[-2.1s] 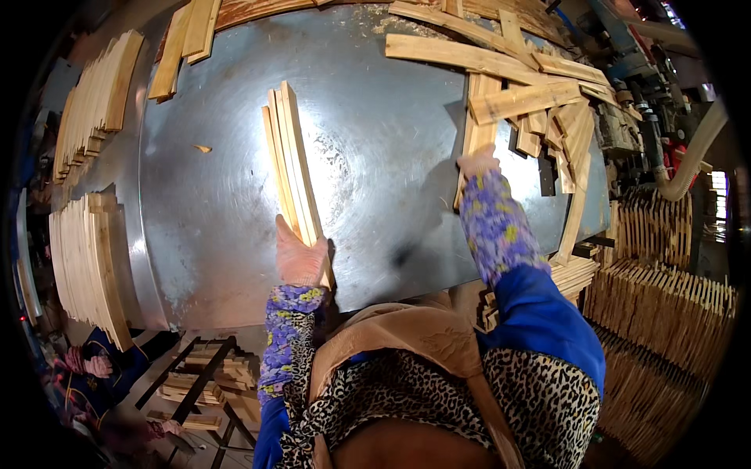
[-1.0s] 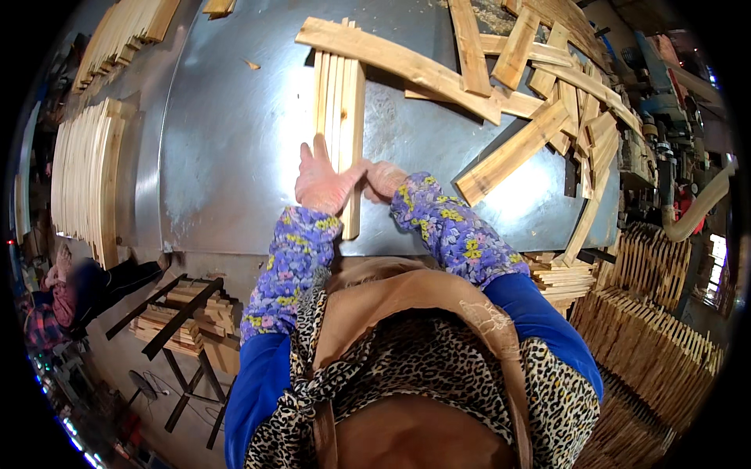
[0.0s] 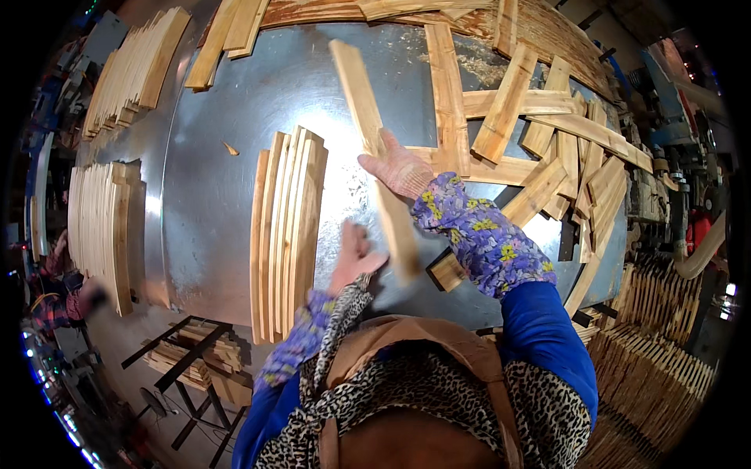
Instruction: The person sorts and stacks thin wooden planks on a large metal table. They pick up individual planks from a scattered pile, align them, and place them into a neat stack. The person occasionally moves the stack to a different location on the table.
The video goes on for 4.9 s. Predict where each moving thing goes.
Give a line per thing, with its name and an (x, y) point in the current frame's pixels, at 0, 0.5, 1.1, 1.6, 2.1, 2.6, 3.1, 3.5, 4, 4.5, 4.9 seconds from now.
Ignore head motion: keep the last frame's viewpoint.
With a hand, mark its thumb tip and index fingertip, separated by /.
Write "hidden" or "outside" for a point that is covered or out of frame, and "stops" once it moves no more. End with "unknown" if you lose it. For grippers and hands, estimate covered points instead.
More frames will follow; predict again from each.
wide pale wooden plank: (375, 158) (326, 152) (332, 108) outside stops
tan wooden plank: (447, 100) (426, 119) outside outside outside outside outside hidden hidden hidden hidden
small bundle of wooden planks: (505, 103) (505, 103) (505, 103) (446, 82) (410, 79) (391, 87) (371, 32) (442, 46) (382, 152) (355, 183) (346, 202)
thin pale wooden plank: hidden hidden (538, 109) (552, 121) (485, 114) (474, 134) (486, 153) (479, 166) (409, 162) (363, 187) (356, 206)
streaked wooden plank: hidden hidden hidden hidden (465, 88) (465, 88) (465, 88) (465, 88) (465, 88) (428, 109) (468, 102)
left hand: (378, 257)/(363, 231) (344, 225)/(343, 206) (341, 192)/(345, 177) (418, 136)/(401, 89) (388, 144)/(364, 111) (395, 127)/(371, 110) (380, 54)/(370, 52) (443, 61)/(429, 46) (385, 201)/(383, 179) (358, 246)/(345, 213) (336, 286)/(318, 256)
right hand: (360, 162)/(387, 133) (415, 159)/(439, 136) (356, 204)/(348, 193) (483, 65)/(497, 58) (520, 176)/(528, 146) (475, 202)/(490, 180) (480, 221)/(482, 195) (479, 228)/(473, 212) (397, 222)/(397, 208) (396, 133)/(412, 133) (342, 283)/(350, 257)

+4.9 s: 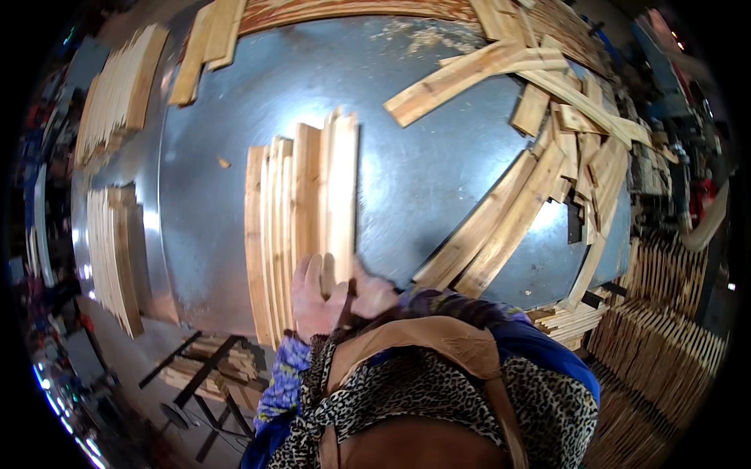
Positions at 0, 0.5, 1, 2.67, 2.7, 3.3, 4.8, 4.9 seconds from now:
stack of aligned wooden planks: (289, 232) (288, 245) (288, 245) (288, 245) (288, 245) (288, 245) (227, 263) (227, 256)
streaked wooden plank: (452, 80) (446, 63) (486, 51) (360, 126) (360, 126) (347, 131) hidden hidden
knotty wooden planks: hidden (524, 98) (507, 127) (442, 211) (443, 211) (390, 221) (259, 245) (261, 242)
left hand: (339, 284)/(317, 255) (421, 112)/(411, 76) (456, 78)/(458, 51) (367, 304)/(355, 272) (362, 305)/(351, 273) (373, 186)/(332, 177) (283, 311)/(253, 296) (283, 305)/(251, 290)
right hand: (346, 278)/(352, 251) (511, 117)/(531, 100) (500, 165)/(511, 135) (435, 225)/(439, 213) (436, 228)/(442, 214) (382, 228)/(410, 201) (313, 315)/(316, 297) (307, 319)/(302, 301)

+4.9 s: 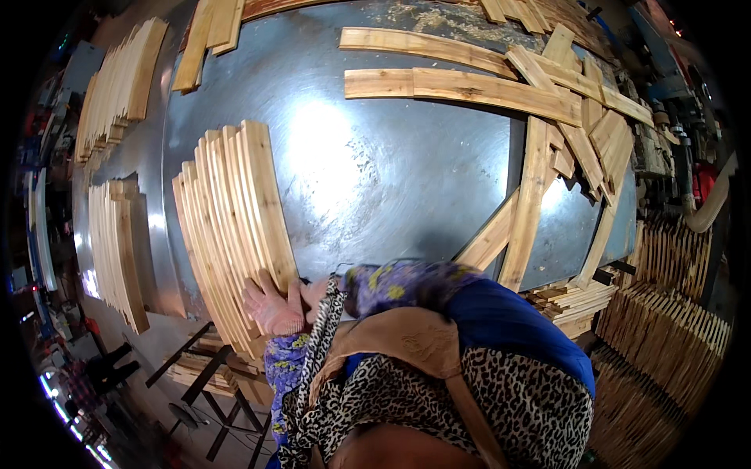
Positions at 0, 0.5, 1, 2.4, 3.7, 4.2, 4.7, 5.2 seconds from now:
wooden plank with dark knot: (495, 90) (450, 82) (343, 153) (309, 151) (300, 260) (605, 280) (583, 338) hidden
brown-grained wooden plank: (385, 82) (385, 82) (385, 74) (357, 34) (362, 213) (315, 166) (273, 143) (288, 154)
left hand: (292, 285)/(258, 271) (355, 238)/(326, 215) (365, 214)/(362, 207) (341, 223)/(339, 217) (342, 233)/(345, 215) (368, 176)/(338, 179) (305, 161)/(282, 145) (297, 175)/(291, 166)
right hand: (317, 299)/(311, 281) (503, 123)/(500, 89) (445, 106)/(435, 72) (397, 61)/(404, 45) (371, 265)/(380, 242) (544, 282)/(543, 279) (555, 326)/(548, 325) (589, 321)/(587, 312)

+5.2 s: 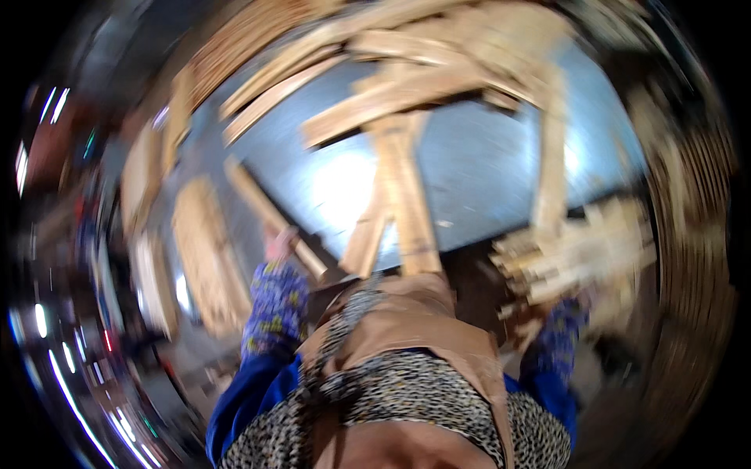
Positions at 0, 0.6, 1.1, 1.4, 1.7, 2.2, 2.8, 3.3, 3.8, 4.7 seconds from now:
stack of aligned wooden planks: (209, 256) (209, 256) (209, 256) (209, 256) (209, 256) (209, 256) (209, 256) (209, 256) (171, 261) (176, 251)
brown-grained wooden plank: (273, 218) (202, 304) (184, 331) (163, 280) (164, 323) outside hidden hidden hidden hidden
light wooden plank: (393, 100) (348, 105) (224, 237) (201, 220) hidden hidden hidden hidden hidden hidden
bunch of wooden planks: hidden hidden hidden hidden hidden hidden hidden (133, 178) (133, 178) (140, 154)
left hand: (287, 231)/(282, 226) (205, 343)/(215, 305) (199, 346)/(198, 344) (181, 312)/(180, 301) (182, 327)/(183, 330) outside (321, 454)/(325, 458) (247, 394)/(240, 401) (211, 300)/(203, 296) (187, 179)/(174, 176)
right hand: (613, 256)/(610, 247) (356, 118)/(332, 90) (193, 222)/(207, 206) (206, 229)/(218, 217) (234, 183)/(241, 172) (227, 212)/(236, 203) (244, 258)/(248, 247) (235, 254)/(235, 239) (243, 118)/(233, 101) (188, 147)/(186, 126)

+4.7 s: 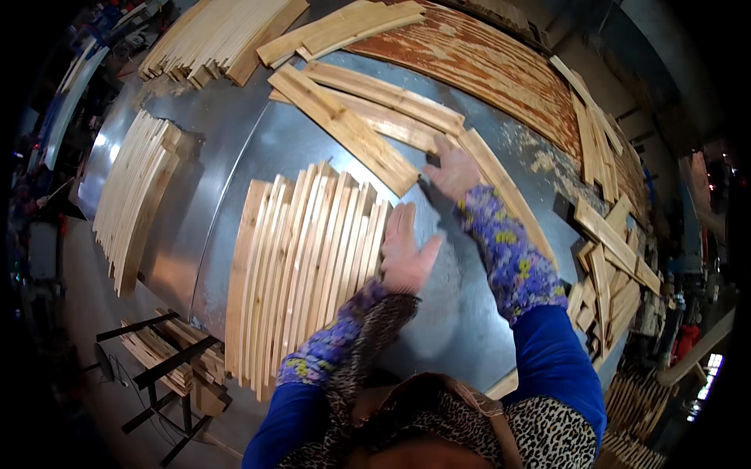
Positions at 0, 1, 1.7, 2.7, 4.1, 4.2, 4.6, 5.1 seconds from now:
bunch of wooden planks: (381, 108) (519, 233) (407, 331) hidden hidden hidden hidden hidden
pair of tan wooden planks: hidden (528, 277) (528, 277) (532, 272) (463, 348) (481, 360) (481, 360) hidden
long knotted wooden plank: hidden hidden (510, 368) (510, 368) (530, 357) (531, 356) (489, 315) (407, 346)
left hand: (436, 240)/(410, 206) (479, 263)/(477, 253) (386, 401)/(388, 377) (479, 293)/(484, 256) (386, 371)/(378, 345) (399, 363)/(396, 341) (489, 344)/(476, 329) (403, 352)/(390, 334)
right hand: (426, 169)/(438, 139) (512, 276)/(476, 265) (371, 349)/(392, 324) (530, 384)/(545, 368) (523, 356)/(547, 352) (524, 356)/(547, 352) (502, 302)/(490, 287) (442, 346)/(433, 327)

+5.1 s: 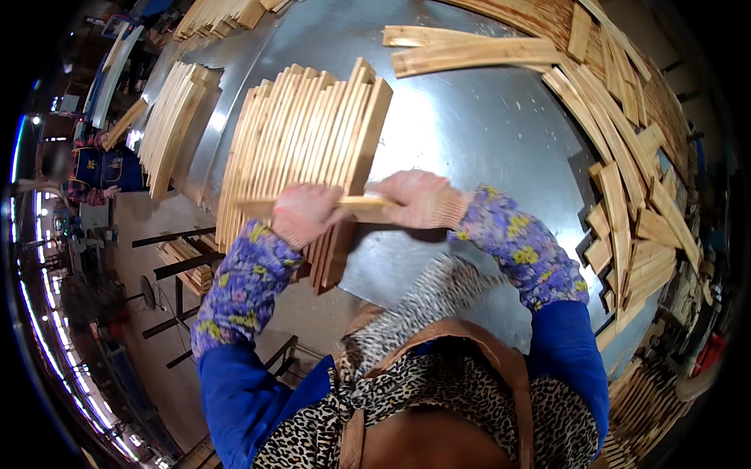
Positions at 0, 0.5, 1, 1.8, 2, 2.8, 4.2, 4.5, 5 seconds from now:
stack of aligned wooden planks: (299, 164) (297, 173) (282, 176) (282, 176) (282, 176) (282, 176) (282, 176) (282, 176) hidden
long knotted wooden plank: (346, 208) (245, 161) (242, 170) hidden hidden hidden hidden hidden hidden
smooth wooden plank: hidden (348, 172) (349, 156) (254, 162) (256, 157) (276, 176) (586, 328) (561, 363) (520, 401)
pale striped wooden plank: hidden hidden hidden (344, 176) (336, 173) (355, 140) (582, 341) (555, 375) (517, 407)
left hand: (344, 215)/(335, 196) (255, 193)/(240, 184) (317, 220)/(301, 208) (254, 198)/(227, 182) (258, 198)/(231, 178) (262, 171)/(262, 163) (571, 365)/(584, 345) (561, 379)/(563, 368) (494, 355)/(501, 345)
right hand: (381, 213)/(379, 195) (371, 109)/(380, 81) (395, 149)/(404, 137) (360, 177)/(375, 155) (296, 193)/(309, 175) (361, 177)/(348, 171) (549, 358)/(558, 345) (538, 370)/(551, 377) (504, 404)/(505, 412)

